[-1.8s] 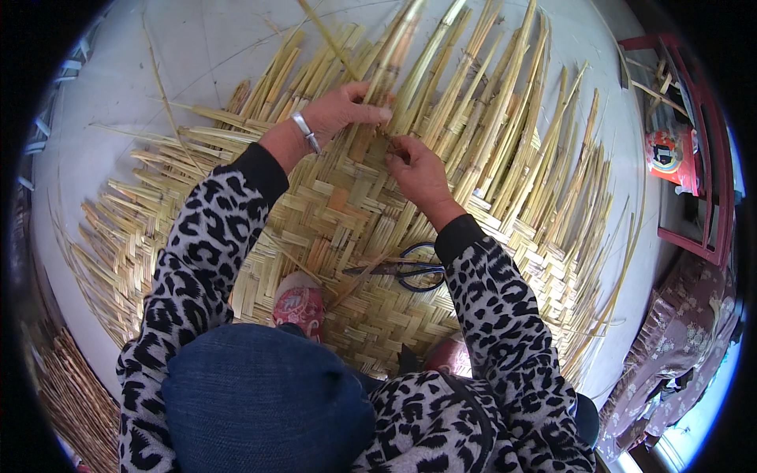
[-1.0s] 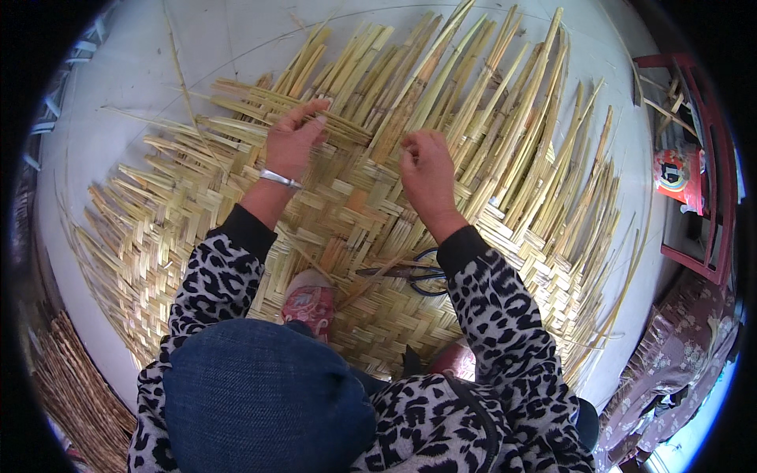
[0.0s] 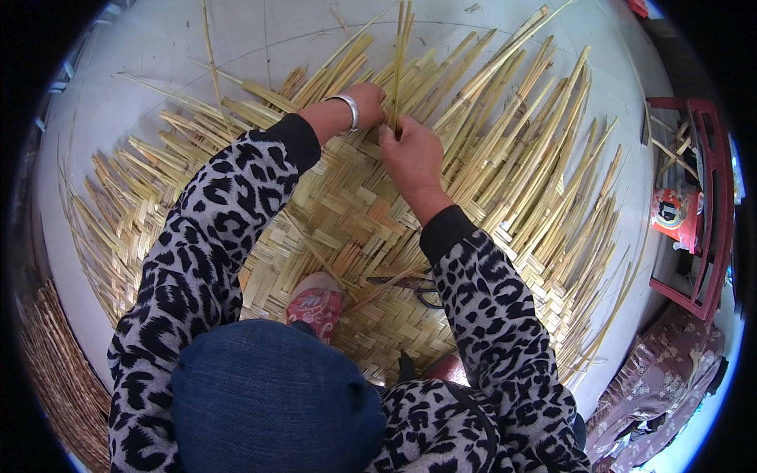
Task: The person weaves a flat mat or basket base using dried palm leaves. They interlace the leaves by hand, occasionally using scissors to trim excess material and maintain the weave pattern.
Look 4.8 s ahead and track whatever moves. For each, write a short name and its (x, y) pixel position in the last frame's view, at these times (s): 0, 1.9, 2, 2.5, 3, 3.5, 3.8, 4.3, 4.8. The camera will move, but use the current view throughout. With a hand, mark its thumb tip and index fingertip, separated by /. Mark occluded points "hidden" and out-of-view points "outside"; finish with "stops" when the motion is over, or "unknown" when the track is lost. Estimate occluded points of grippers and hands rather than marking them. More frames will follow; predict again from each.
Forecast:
long dried palm strip: (220, 106) (240, 159) (247, 154) (495, 21) (630, 303) (594, 316) (583, 304) (579, 289) (624, 330)
dried palm strip: (400, 71) (300, 104) (300, 104) hidden hidden hidden hidden hidden hidden
left hand: (382, 112)/(372, 106) (257, 163)/(239, 167) (265, 157)/(248, 165) (481, 29)/(489, 9) (584, 284)/(584, 265) (553, 307)/(548, 293) (536, 307)/(525, 289) (440, 282)/(444, 262) (479, 279)/(474, 264)
right hand: (383, 127)/(396, 132) (367, 221)/(364, 197) (369, 227)/(364, 203) (563, 129)/(530, 95) (642, 288)/(635, 275) (597, 295)/(587, 288) (589, 278)/(574, 273) (616, 260)/(603, 264) (656, 353)/(651, 343)

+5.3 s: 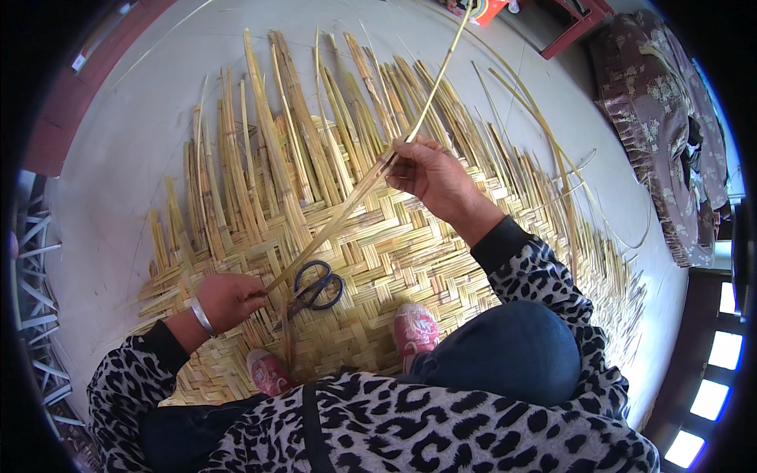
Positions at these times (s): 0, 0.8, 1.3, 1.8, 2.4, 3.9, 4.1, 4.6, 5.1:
long dried palm strip: (361, 195) (452, 257) (355, 218) (299, 182) (321, 139) (464, 179) (458, 183) (449, 187) (438, 191)
left hand: (266, 305)/(260, 295) (261, 307)/(253, 300) (257, 265)/(248, 265) (239, 213)/(228, 218) (241, 184)/(233, 166) (267, 195)/(248, 205) (263, 195)/(249, 203) (265, 187)/(253, 200) (270, 192)/(255, 196)
right hand: (403, 141)/(397, 149) (540, 259)/(537, 243) (415, 203)/(422, 215) (361, 179)/(368, 173) (385, 155)/(385, 162) (458, 141)/(458, 147) (447, 144)/(448, 151) (436, 151)/(437, 157) (425, 156)/(427, 163)

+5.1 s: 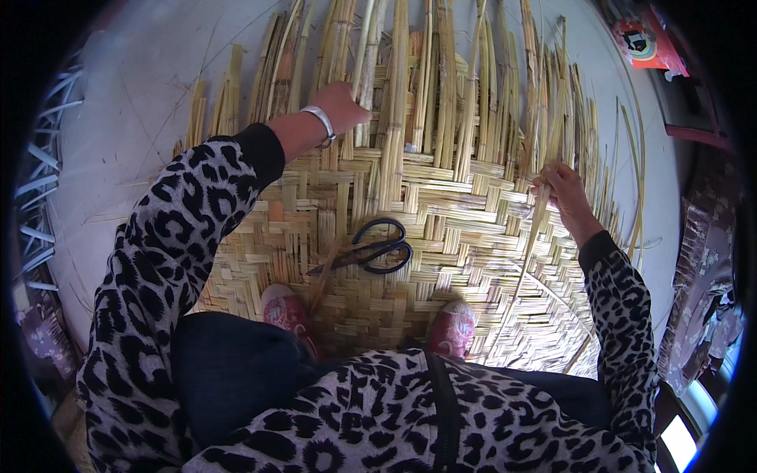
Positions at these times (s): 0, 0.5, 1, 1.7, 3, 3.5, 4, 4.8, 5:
long dried palm strip: (541, 207) (484, 180) (424, 176) (391, 144) (314, 132) (338, 115) (348, 122) (320, 138) (314, 136)
left hand: (368, 115)/(347, 111) (365, 112)/(350, 104) (345, 58)/(360, 77) (289, 140)/(292, 135) (272, 134)/(278, 127) (307, 105)/(295, 104) (322, 85)/(320, 84) (251, 143)/(251, 137) (243, 143)/(244, 137)
right hand: (546, 166)/(544, 174) (478, 140)/(476, 141) (398, 145)/(392, 144) (426, 151)/(434, 154) (317, 142)/(327, 132) (327, 124)/(344, 127) (334, 127)/(344, 130) (332, 140)/(328, 131) (334, 140)/(324, 133)

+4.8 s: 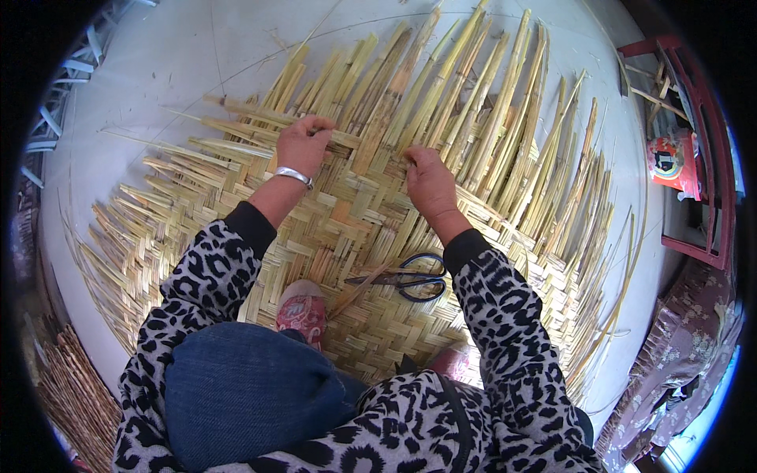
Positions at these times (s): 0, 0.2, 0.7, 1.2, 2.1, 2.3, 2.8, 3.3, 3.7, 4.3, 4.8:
long dried palm strip: (400, 157) (398, 154) (345, 131) (361, 123) (363, 124) (357, 131) (351, 138) (418, 172) (419, 169) (519, 217) (578, 239)
left hand: (329, 130)/(331, 124) (322, 127)/(325, 121) (313, 111)/(322, 104) (348, 111)/(348, 98) (353, 116)/(351, 116) (342, 109)/(344, 106) (324, 112)/(306, 110) (322, 125)/(300, 121) (329, 133)/(333, 111) (343, 160)/(351, 134) (338, 158)/(347, 133)
right hand: (410, 164)/(410, 154) (416, 167)/(409, 156) (339, 137)/(347, 133) (350, 127)/(361, 128) (356, 129)/(363, 127) (351, 139)/(358, 130) (356, 146)/(353, 127) (363, 166)/(358, 154) (364, 188)/(356, 167) (554, 223)/(539, 226) (665, 278)/(662, 278)

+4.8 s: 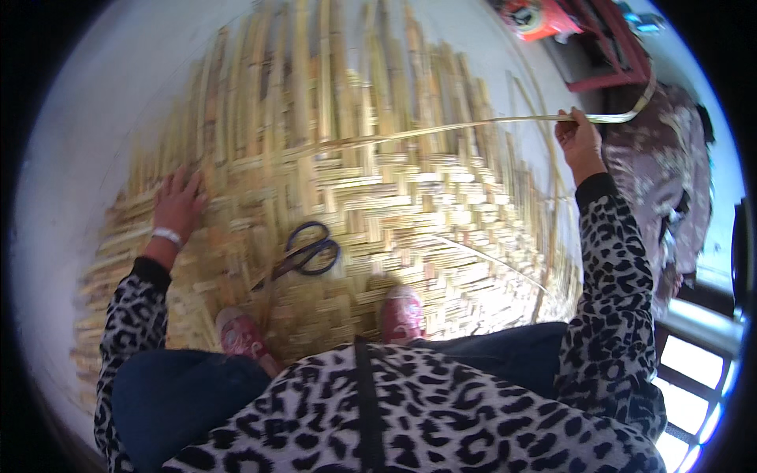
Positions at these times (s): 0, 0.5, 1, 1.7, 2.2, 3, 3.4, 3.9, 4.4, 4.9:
dark-handled scissors: (297, 257) (297, 257) (290, 255) (502, 220) (526, 199) (455, 261) (434, 268) stops
long dried palm strip: (455, 127) (463, 150) (463, 150) (500, 161) (515, 169) (444, 140) (413, 108) (296, 73) (301, 68) (292, 67)
left hand: (201, 198)/(197, 174) (178, 211)/(187, 174) (253, 174)/(257, 153) (396, 151)/(390, 142) (434, 155)/(420, 151) (334, 151)/(322, 142) (324, 143)/(310, 137) (297, 121)/(285, 123) stops
right hand: (572, 107)/(569, 111) (379, 222)/(378, 213) (304, 272)/(298, 260) (503, 216)/(490, 233) (526, 193)/(509, 211) (453, 268)/(466, 265) (435, 234)/(440, 220) (348, 116)/(353, 123) (335, 94)/(337, 104) (326, 87)/(314, 90)

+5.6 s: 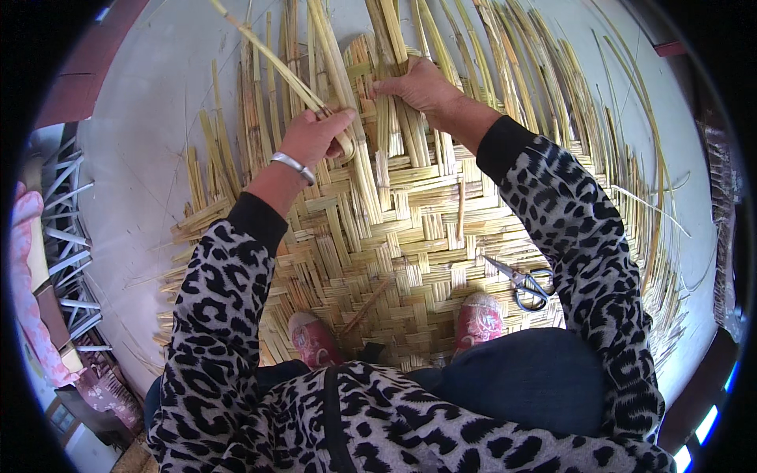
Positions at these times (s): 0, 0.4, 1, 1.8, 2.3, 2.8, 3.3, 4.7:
long dried palm strip: (290, 78) (357, 90) (477, 42) (526, 125) (528, 131) (525, 140) (541, 137) (462, 61)
left hand: (352, 112)/(345, 117) (365, 121)/(358, 103) (371, 120)/(379, 115) (380, 106)/(376, 97) (374, 100)/(354, 95) (382, 116)/(374, 110) (464, 148)/(452, 131) (457, 124)/(441, 140)
right hand: (367, 89)/(371, 81) (368, 75)/(362, 80) (430, 74)/(428, 62) (477, 124)/(475, 117) (477, 129)/(473, 124) (479, 136)/(476, 130) (525, 147)/(519, 142) (450, 67)/(464, 61)

